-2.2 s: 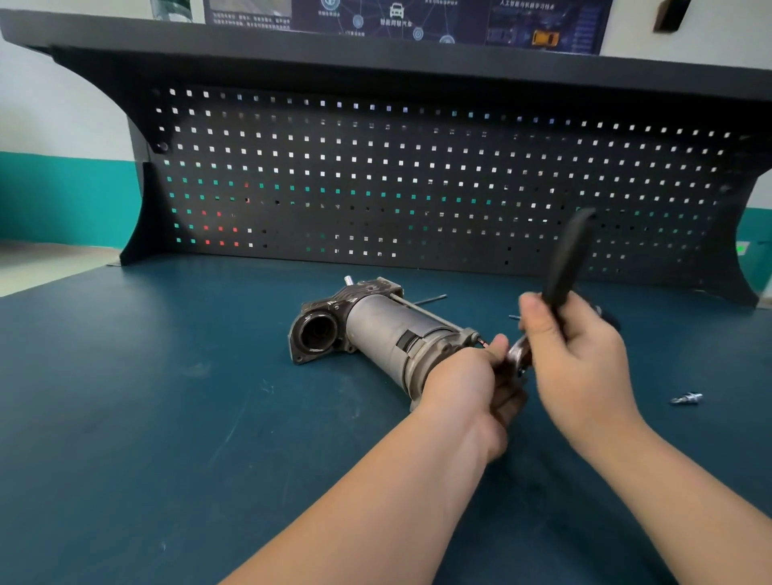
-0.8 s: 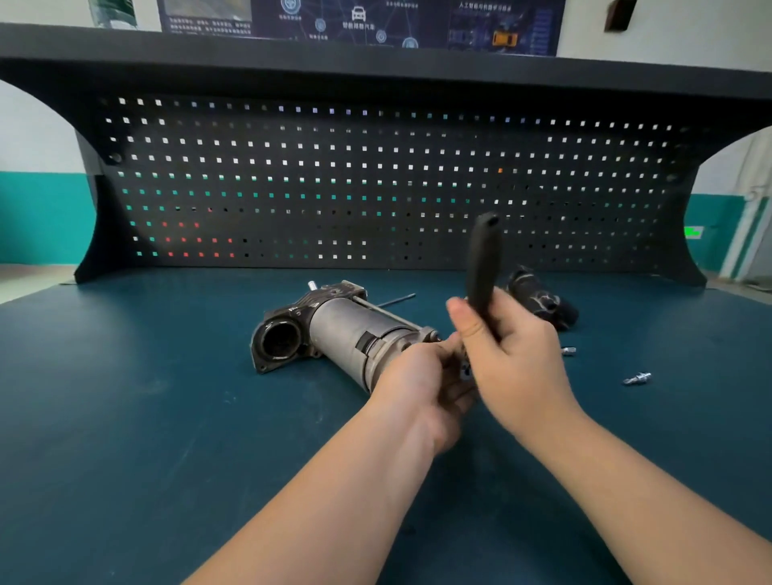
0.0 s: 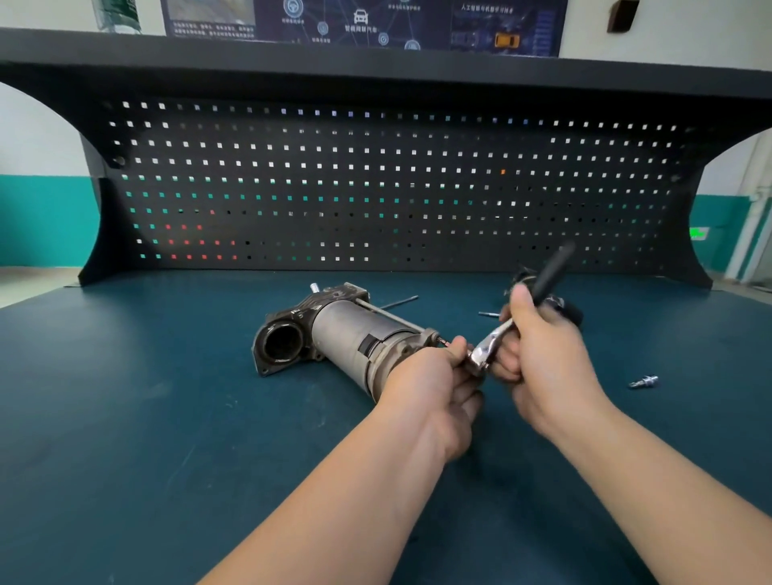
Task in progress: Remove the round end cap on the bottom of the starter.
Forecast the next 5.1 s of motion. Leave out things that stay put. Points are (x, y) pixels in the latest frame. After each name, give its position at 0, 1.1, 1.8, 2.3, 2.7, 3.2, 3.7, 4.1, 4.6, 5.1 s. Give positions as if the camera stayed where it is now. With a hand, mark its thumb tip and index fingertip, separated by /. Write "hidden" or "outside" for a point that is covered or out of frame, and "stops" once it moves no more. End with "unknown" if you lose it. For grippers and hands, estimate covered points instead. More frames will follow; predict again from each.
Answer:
ratchet wrench with black handle: (522, 309) (492, 305) (538, 319) (545, 309) (538, 307) (545, 288) (477, 326) (465, 328) (547, 383) (546, 321)
long thin through-bolt: (396, 318) (396, 318) (396, 318) (396, 318) (396, 318) (396, 318) (400, 319) (427, 333) (468, 354) (498, 310)
left hand: (473, 344)/(486, 348) (477, 339)/(484, 339) (441, 327)/(461, 333) (450, 330)/(468, 339) (448, 335)/(472, 333) (452, 334)/(474, 336) (435, 371)/(452, 359) (436, 369)/(401, 286) (427, 358)/(400, 313) (431, 361)/(401, 313)
right hand: (518, 287)/(510, 317) (466, 305)/(469, 331) (533, 291)/(522, 322) (549, 279)/(531, 311) (537, 272)/(520, 309) (538, 256)/(521, 305) (422, 331)/(447, 340) (419, 333)/(445, 344) (509, 381)/(520, 414) (532, 324)/(529, 342)

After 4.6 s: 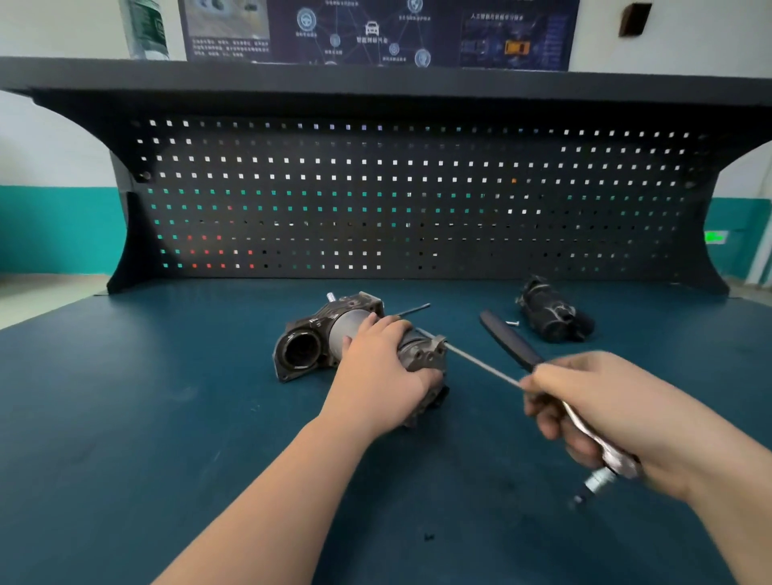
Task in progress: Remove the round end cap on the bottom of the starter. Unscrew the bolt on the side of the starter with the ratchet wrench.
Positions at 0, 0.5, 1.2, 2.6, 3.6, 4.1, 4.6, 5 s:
ratchet wrench with black handle: (557, 391) (557, 331) (485, 346) hidden (480, 352) stops
long thin through-bolt: (480, 363) (509, 319) (468, 325) stops
round metal end cap: (423, 370) (424, 371) (423, 367) (463, 373) (522, 303) (505, 326) stops
left hand: (441, 366)/(414, 323) (444, 369)/(415, 322) (443, 364)/(419, 322) (439, 368)/(418, 324) (410, 404)/(425, 321) (376, 403)/(378, 313) (430, 407)/(424, 312) (431, 373)/(423, 290)
right hand: (520, 388)/(531, 421) (543, 333)/(540, 351) (481, 343)/(485, 340) (443, 333)/(464, 338) (468, 299)/(508, 294) (352, 373)/(406, 330) (380, 359)/(422, 327) (367, 320)/(405, 292)

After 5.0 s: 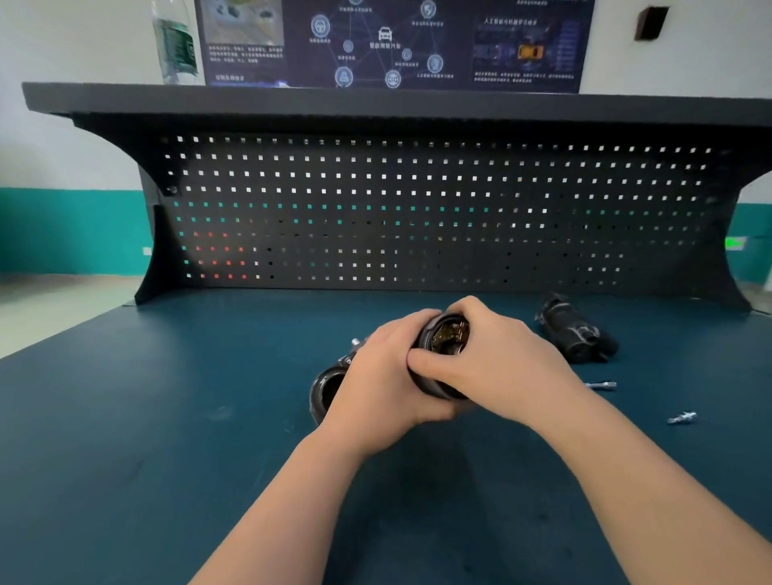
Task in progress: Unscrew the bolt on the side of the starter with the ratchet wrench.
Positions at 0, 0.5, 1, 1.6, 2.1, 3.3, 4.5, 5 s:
grey cylindrical starter motor: (392, 365) (413, 364) (409, 359) (410, 368) (423, 361) (368, 350) (368, 395) (366, 393)
left hand: (467, 407)/(458, 325) (480, 398)/(461, 321) (474, 397)/(456, 316) (486, 407)/(461, 327) (512, 399)/(477, 322) (355, 254)/(363, 247) (320, 338)/(327, 345) (370, 339)/(349, 365)
right hand: (406, 355)/(439, 324) (491, 279)/(435, 297) (489, 290)/(464, 296) (431, 346)/(458, 312) (532, 297)/(495, 326) (386, 431)/(407, 357) (453, 425)/(404, 351) (424, 442)/(399, 350)

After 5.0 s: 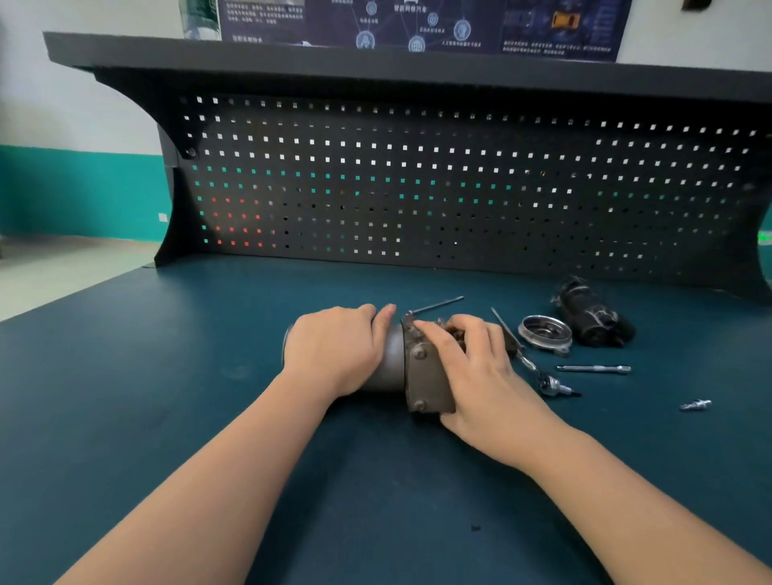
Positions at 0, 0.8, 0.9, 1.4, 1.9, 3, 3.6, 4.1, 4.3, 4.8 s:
ratchet wrench with black handle: (526, 361) (564, 286) (607, 261) (563, 344) (574, 342) (524, 334) (456, 313) (557, 374) (518, 321) (547, 348)
left hand: (389, 307)/(366, 333) (381, 301)/(387, 304) (400, 292)/(408, 305) (522, 425)/(541, 416) (504, 379)/(531, 388) (493, 382)/(510, 393) (472, 376)/(502, 377) (474, 369)/(497, 391) (483, 372)/(498, 398) (485, 366)/(500, 393)
right hand: (436, 410)/(417, 320) (554, 291)/(552, 299) (589, 263)/(585, 273) (555, 298)/(545, 334) (583, 298)/(564, 335) (502, 309)/(499, 321) (432, 302)/(454, 289) (565, 344)/(569, 348) (512, 278)/(538, 266) (565, 309)/(591, 308)

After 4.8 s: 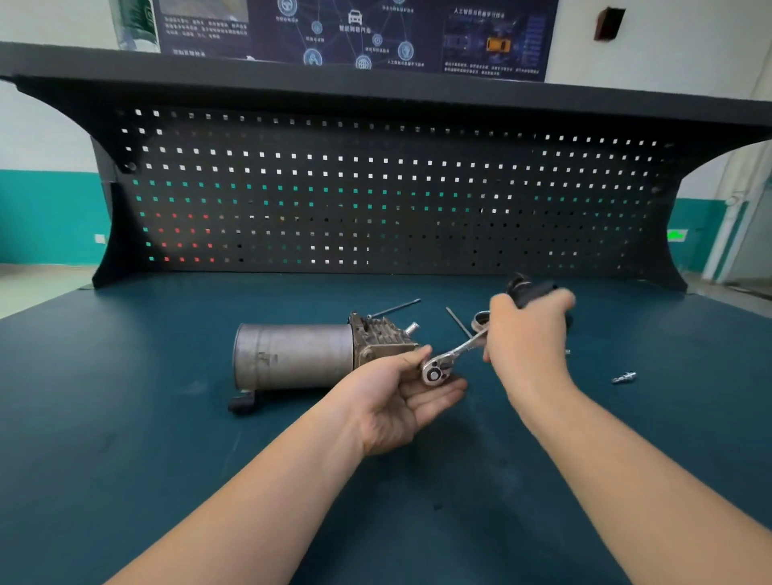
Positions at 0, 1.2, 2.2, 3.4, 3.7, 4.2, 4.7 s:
grey cylindrical starter motor: (330, 357) (330, 357) (334, 360) (348, 358) (347, 358) (344, 359) (341, 359)
ratchet wrench with black handle: (492, 334) (448, 309) (480, 328) (480, 310) (487, 310) stops
left hand: (438, 356)/(452, 378) (437, 361)/(457, 377) (390, 379)/(368, 305) (464, 341)/(454, 366) (458, 353)/(453, 363) (457, 347)/(452, 361) (448, 356)/(445, 355)
right hand: (505, 298)/(526, 295) (434, 268)/(457, 261) (464, 291)/(487, 312) (455, 283)/(484, 300) (471, 275)/(488, 294) (475, 269)/(494, 285) (485, 265)/(490, 289)

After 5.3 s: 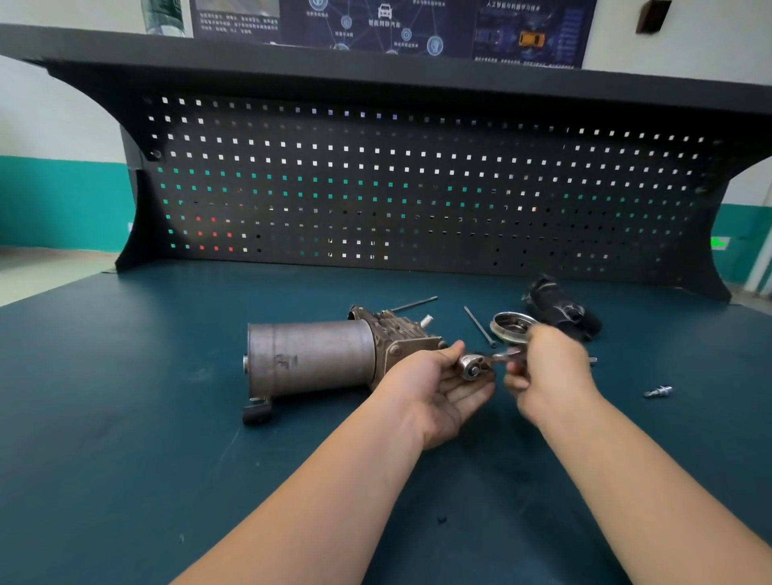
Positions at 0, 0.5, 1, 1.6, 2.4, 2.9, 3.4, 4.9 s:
ratchet wrench with black handle: (522, 352) (513, 312) (506, 310) (521, 321) (498, 307) (515, 313) (524, 344) (511, 314)
right hand: (526, 339)/(518, 336) (511, 279)/(518, 278) (491, 274)/(514, 290) (530, 279)/(527, 300) (483, 273)/(500, 292) (519, 276)/(523, 297) (526, 311)/(521, 321) (511, 276)/(513, 293)

